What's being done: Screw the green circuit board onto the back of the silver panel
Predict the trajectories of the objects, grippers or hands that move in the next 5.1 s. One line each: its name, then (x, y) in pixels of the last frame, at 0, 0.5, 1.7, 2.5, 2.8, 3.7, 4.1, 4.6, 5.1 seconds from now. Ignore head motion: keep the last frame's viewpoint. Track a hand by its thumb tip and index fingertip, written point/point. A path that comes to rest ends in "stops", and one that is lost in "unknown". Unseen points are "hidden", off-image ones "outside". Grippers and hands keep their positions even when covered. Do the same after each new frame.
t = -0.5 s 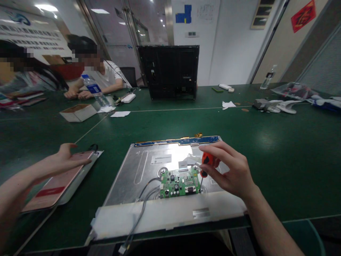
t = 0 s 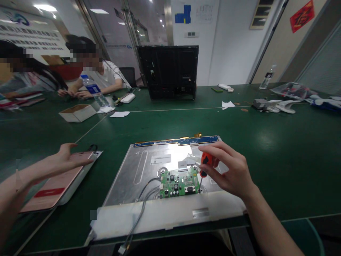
right hand: (201, 166)/(199, 151) (208, 170)/(204, 154) (203, 172)/(198, 156) (197, 175)/(200, 157) (204, 171)/(197, 155) (199, 177)/(203, 159) (199, 179)/(202, 160) (203, 174)/(199, 157) (200, 176)/(203, 159)

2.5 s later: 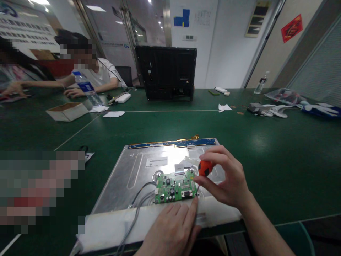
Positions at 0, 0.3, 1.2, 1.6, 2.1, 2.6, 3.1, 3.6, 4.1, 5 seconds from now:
right hand: (196, 180)/(200, 161) (203, 175)/(196, 159) (197, 182)/(202, 164) (198, 184)/(201, 164) (202, 179)/(199, 161) (199, 181)/(203, 163) (200, 181)/(200, 163) (200, 184)/(201, 164) (200, 181)/(199, 161) (202, 179)/(196, 155)

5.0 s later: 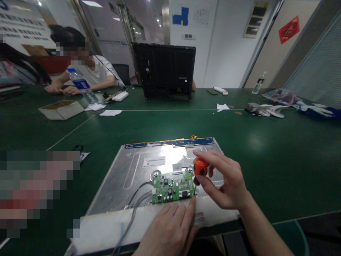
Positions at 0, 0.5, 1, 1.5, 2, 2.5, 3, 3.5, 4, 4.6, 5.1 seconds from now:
right hand: (200, 179)/(194, 155) (200, 179)/(194, 157) (199, 179)/(192, 158) (199, 178)/(193, 157) (198, 178)/(191, 160) (198, 182)/(203, 161) (202, 178)/(198, 160) (200, 179)/(196, 161) stops

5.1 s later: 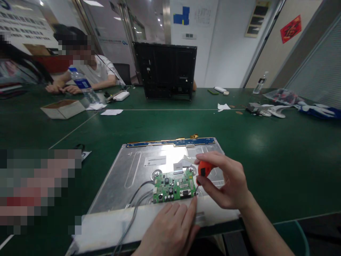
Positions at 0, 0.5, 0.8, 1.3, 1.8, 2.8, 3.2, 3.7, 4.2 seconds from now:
left hand: (197, 223)/(199, 202) (188, 203)/(193, 196) (191, 194)/(197, 192) (193, 191)/(197, 191) stops
right hand: (202, 178)/(196, 159) (208, 182)/(199, 160) (202, 185)/(201, 162) (201, 184)/(199, 163) (202, 180)/(196, 163) (205, 179)/(196, 158) (199, 179)/(194, 160) (200, 179)/(193, 158) (200, 182)/(199, 158)

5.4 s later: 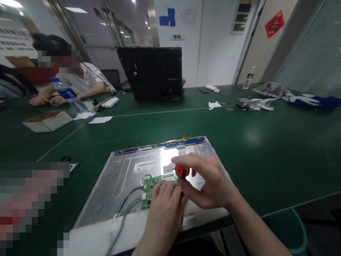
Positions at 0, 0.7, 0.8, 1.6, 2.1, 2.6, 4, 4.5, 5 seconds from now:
orange and black screwdriver: (182, 171) (182, 171) (182, 171) (183, 171) (183, 171) (188, 170) (216, 173) (216, 187) (227, 181)
silver panel with green circuit board: (155, 188) (155, 188) (155, 188) (155, 188) (155, 188) (155, 188) (154, 192) (158, 189) (168, 184)
left hand: (179, 193)/(184, 194) (179, 195)/(185, 192) (179, 195)/(185, 192) (180, 194)/(186, 193) (179, 195)/(185, 194) (180, 196)/(186, 192) (91, 208)/(91, 198) unknown
right hand: (183, 182)/(170, 164) (183, 182)/(171, 161) (182, 182)/(172, 160) (184, 183)/(174, 161) (183, 182)/(174, 161) (186, 178)/(180, 158) (212, 174)/(205, 168) (214, 186)/(206, 177) (224, 180)/(219, 173)

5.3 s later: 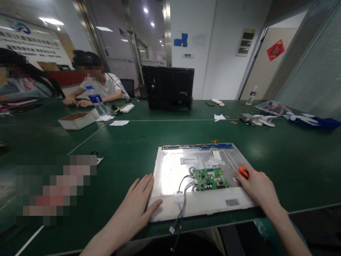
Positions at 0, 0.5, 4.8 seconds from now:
orange and black screwdriver: (245, 174) (243, 167) (252, 157)
silver panel with green circuit board: (203, 178) (221, 174) (271, 154)
left hand: (159, 200)/(157, 179) (190, 202)/(179, 175) (224, 195)/(220, 185)
right hand: (238, 171)/(239, 168) (236, 164)/(237, 165) (248, 155)/(253, 164)

